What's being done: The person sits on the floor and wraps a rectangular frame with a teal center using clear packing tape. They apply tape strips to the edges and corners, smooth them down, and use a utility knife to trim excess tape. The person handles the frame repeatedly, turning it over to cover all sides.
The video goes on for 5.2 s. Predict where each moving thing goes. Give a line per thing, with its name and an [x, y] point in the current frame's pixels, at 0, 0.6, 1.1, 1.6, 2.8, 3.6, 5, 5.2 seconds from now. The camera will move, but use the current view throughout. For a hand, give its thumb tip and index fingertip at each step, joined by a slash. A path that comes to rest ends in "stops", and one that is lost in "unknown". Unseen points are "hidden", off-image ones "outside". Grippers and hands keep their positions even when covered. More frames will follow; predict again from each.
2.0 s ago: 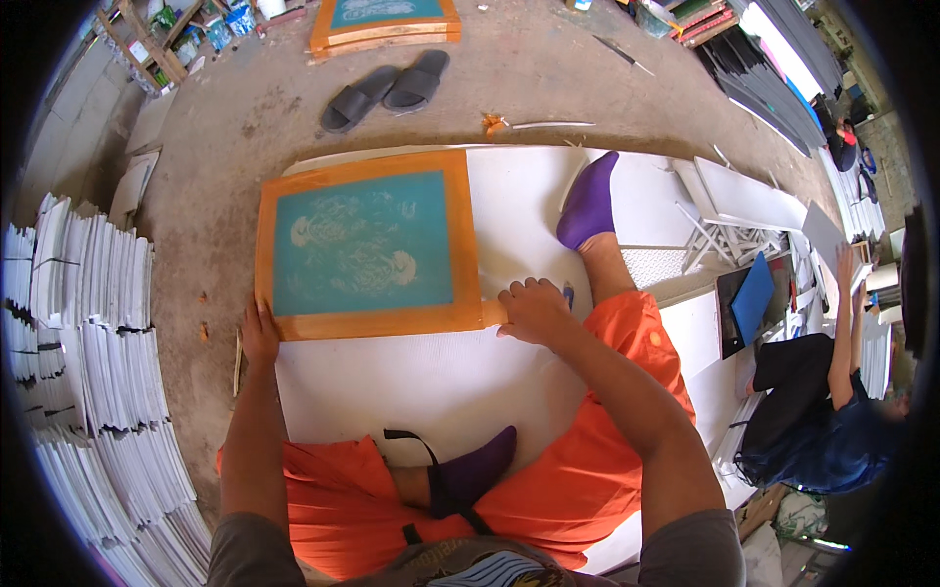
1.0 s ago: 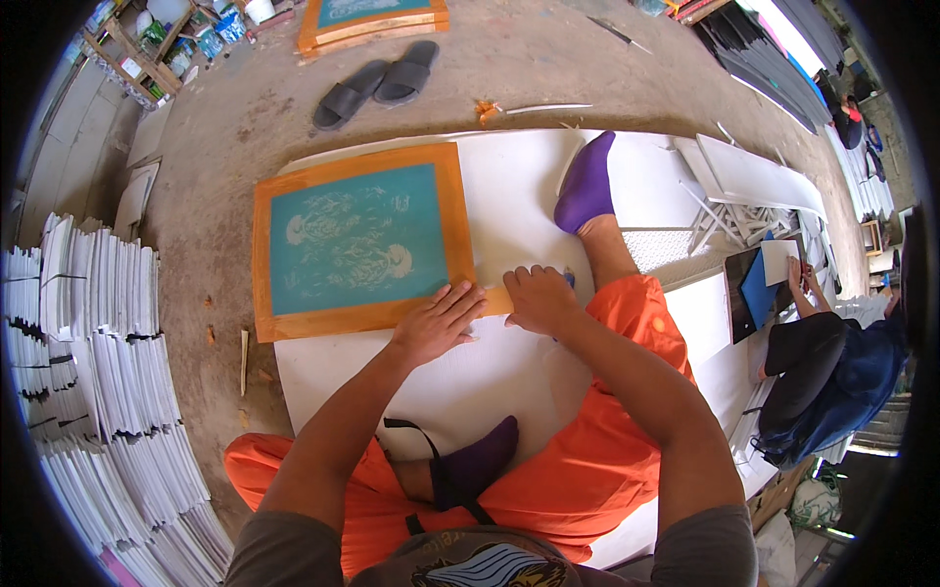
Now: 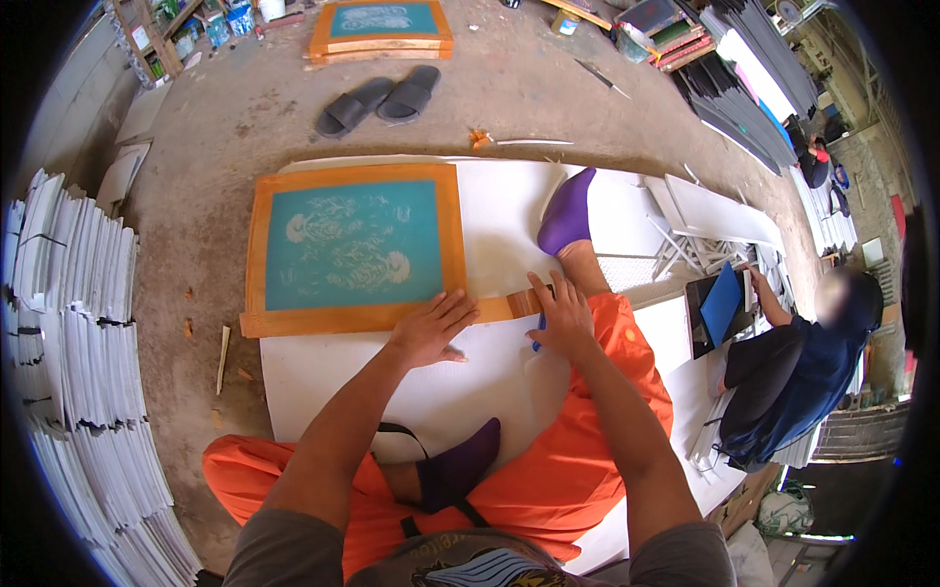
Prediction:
roll of brown packing tape: [529, 301] [529, 301] [532, 299] [533, 299] [534, 300] [534, 301] [550, 300] [552, 302]
blue utility knife: [538, 335] [541, 332] [540, 323] [523, 382] [492, 318] [491, 318] [504, 345] [505, 345]
left hand: [463, 358]/[476, 309] [534, 368]/[534, 321] [518, 353]/[536, 318] [542, 346]/[539, 315] [580, 360]/[537, 314] [579, 367]/[538, 322] [588, 367]/[563, 318] [587, 365]/[557, 324]
right hand: [534, 331]/[533, 273] [544, 329]/[555, 281] [535, 321]/[544, 328] [512, 379]/[519, 381] [480, 343]/[492, 318] [478, 343]/[491, 315] [486, 383]/[504, 358] [512, 360]/[524, 336]

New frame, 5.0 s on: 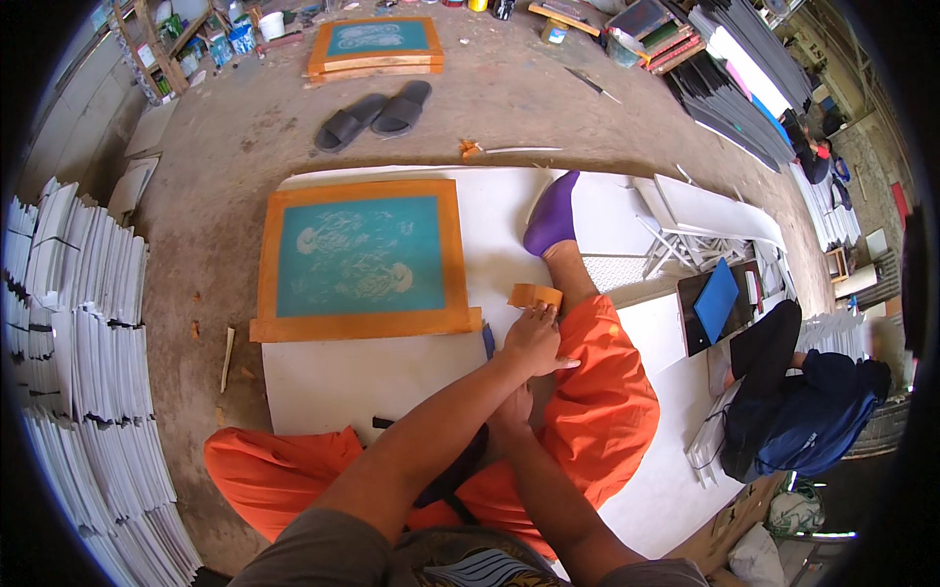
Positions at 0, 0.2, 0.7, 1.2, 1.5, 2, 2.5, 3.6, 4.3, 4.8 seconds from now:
blue utility knife: [489, 342] [489, 342] [490, 361] stops
left hand: [577, 365]/[551, 317] [575, 362]/[546, 324] [488, 363]/[479, 329] [238, 329]/[245, 336] [252, 322]/[259, 332] [253, 313]/[265, 329] [248, 315]/[264, 330] [266, 310]/[259, 305] [346, 361]/[329, 322] [334, 352]/[306, 319]
right hand: [478, 383]/[496, 358] [504, 360]/[514, 336] [533, 316]/[540, 294] [488, 312]/[500, 308] [490, 307]/[495, 313] [488, 308]/[490, 319] [482, 312]/[487, 322] [468, 310]/[492, 296] [352, 356]/[347, 318] [442, 342]/[469, 311]

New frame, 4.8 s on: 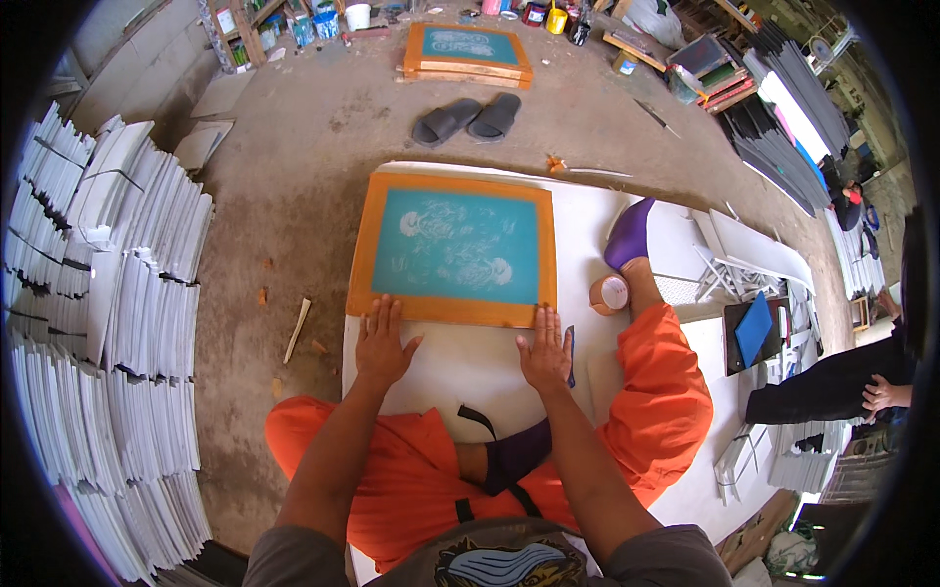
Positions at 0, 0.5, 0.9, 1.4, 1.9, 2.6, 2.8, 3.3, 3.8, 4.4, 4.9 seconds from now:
left hand: [417, 336]/[393, 300] [444, 343]/[438, 303] [396, 331]/[373, 293] [383, 311]/[347, 287] [353, 300]/[350, 298] [352, 303]/[351, 298] [351, 301]/[348, 297] [342, 295]/[333, 298] [433, 326]/[421, 292] [413, 329]/[386, 296] unknown
right hand: [522, 337]/[549, 311] [473, 344]/[489, 299] [525, 341]/[543, 305] [522, 339]/[539, 303] [445, 337]/[477, 303] [358, 330]/[357, 291] [387, 335]/[395, 292] [503, 349]/[521, 312] [524, 344]/[553, 310] [521, 347]/[542, 311] [463, 341]/[482, 300]

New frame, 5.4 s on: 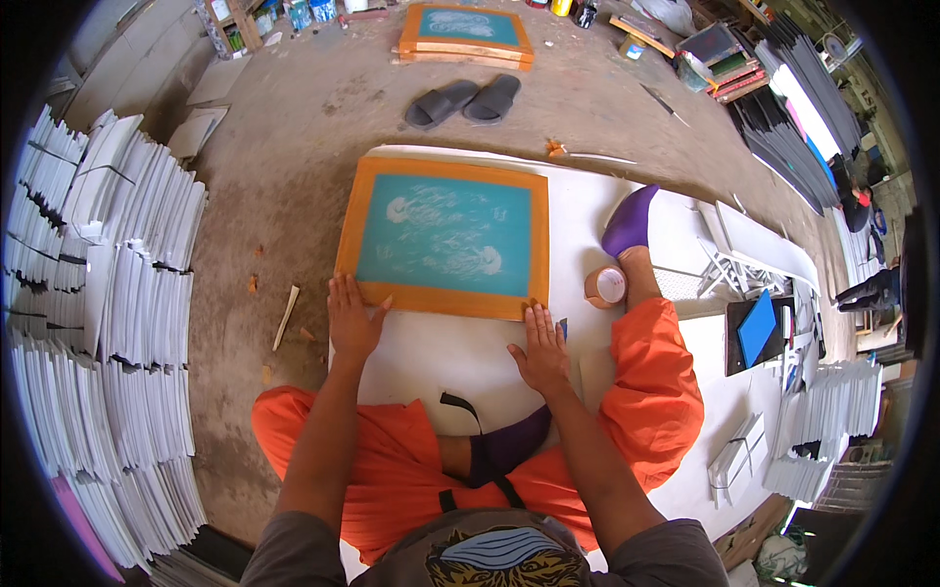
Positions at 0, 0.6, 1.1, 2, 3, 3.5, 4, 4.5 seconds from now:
wooden frame with teal screen: [446, 236] [444, 238] [444, 238] [442, 233] [472, 222] [473, 213] [473, 210] [476, 220]
left hand: [380, 299]/[345, 275] [333, 283]/[328, 279] [328, 281]/[335, 283] [326, 286]/[332, 300] [305, 171]/[304, 206] [303, 157]/[304, 159] [297, 156]/[302, 166] [292, 173]/[308, 186]
right hand: [510, 345]/[533, 308] [529, 312]/[556, 296] [542, 307]/[562, 298] [544, 305]/[546, 303] [641, 211]/[629, 226] [652, 206]/[628, 211] [608, 225]/[650, 203] [642, 215]/[618, 204]

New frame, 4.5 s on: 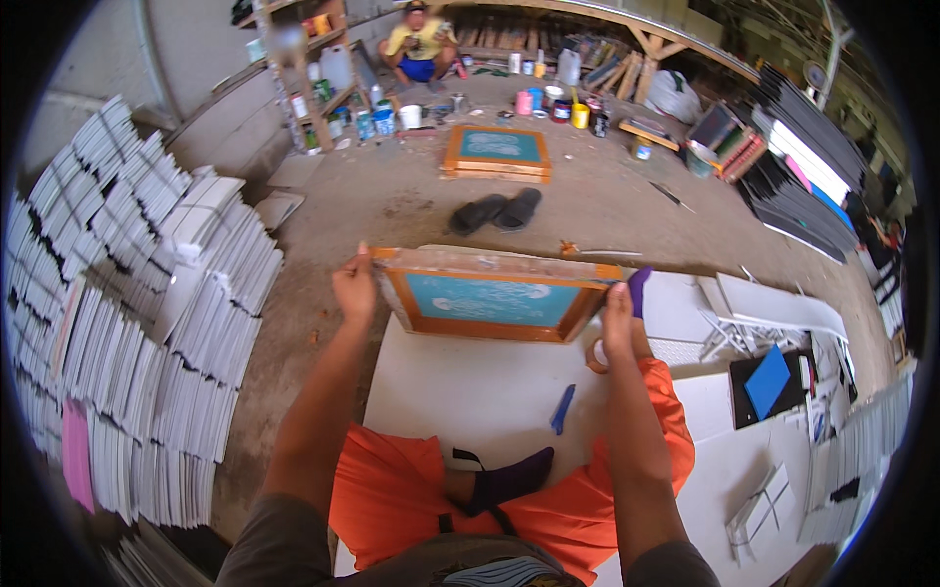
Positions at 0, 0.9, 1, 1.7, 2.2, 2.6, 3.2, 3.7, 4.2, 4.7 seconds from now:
wooden frame with teal screen: [492, 295] [485, 321] [485, 321] [486, 321] [488, 326] [482, 332] [482, 335] [476, 336] [476, 335] [484, 333]
left hand: [364, 247]/[373, 260] [379, 287]/[385, 284] [370, 288]/[377, 286] [361, 293]/[370, 283] [364, 283]/[372, 280] [340, 314]/[359, 305] [342, 320]/[361, 309] [368, 303]/[378, 307] [366, 299]/[377, 308] [358, 294]/[374, 302]
right hand: [619, 282]/[604, 279] [637, 290]/[627, 284] [633, 293]/[619, 284] [593, 317]/[608, 299] [605, 327]/[614, 310] [632, 325]/[618, 319] [599, 316]/[611, 313] [604, 318]/[613, 314] [603, 313]/[610, 314] [607, 310]/[615, 312]

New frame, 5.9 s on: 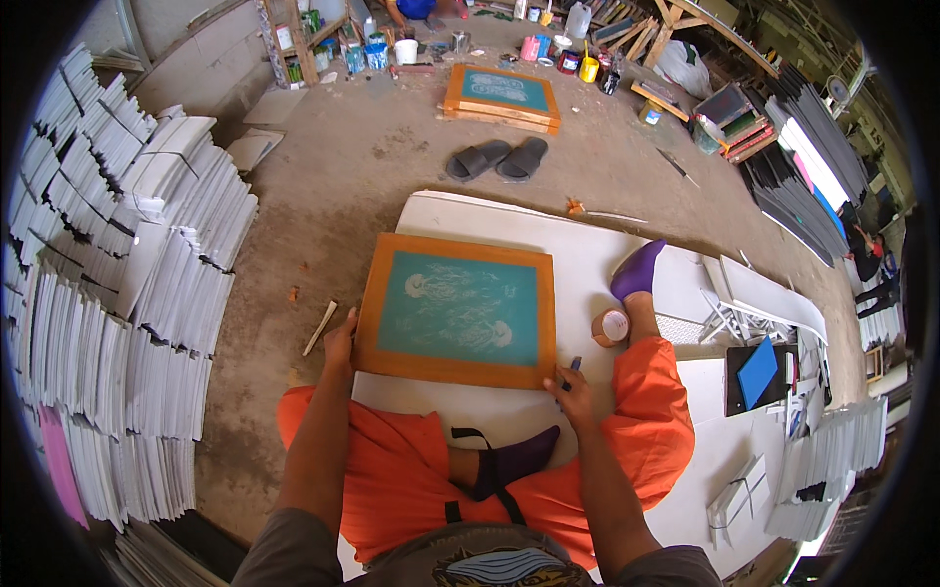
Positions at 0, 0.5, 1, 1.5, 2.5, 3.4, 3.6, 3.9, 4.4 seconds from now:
wooden frame with teal screen: [458, 310] [464, 318] [470, 319] [455, 307] [489, 330] [504, 327] stops
left hand: [347, 309]/[362, 317] [378, 319]/[374, 319] [381, 324]/[378, 320] [402, 311]/[398, 307] [473, 358]/[448, 333] [486, 347]/[455, 331] stops
right hand: [546, 384]/[561, 363] [507, 276]/[537, 259] [365, 275]/[385, 249] [423, 225]/[423, 226] [430, 207]/[446, 210] [446, 197]/[454, 213] [447, 208]/[458, 216] [442, 214]/[455, 212] [448, 201]/[462, 212]

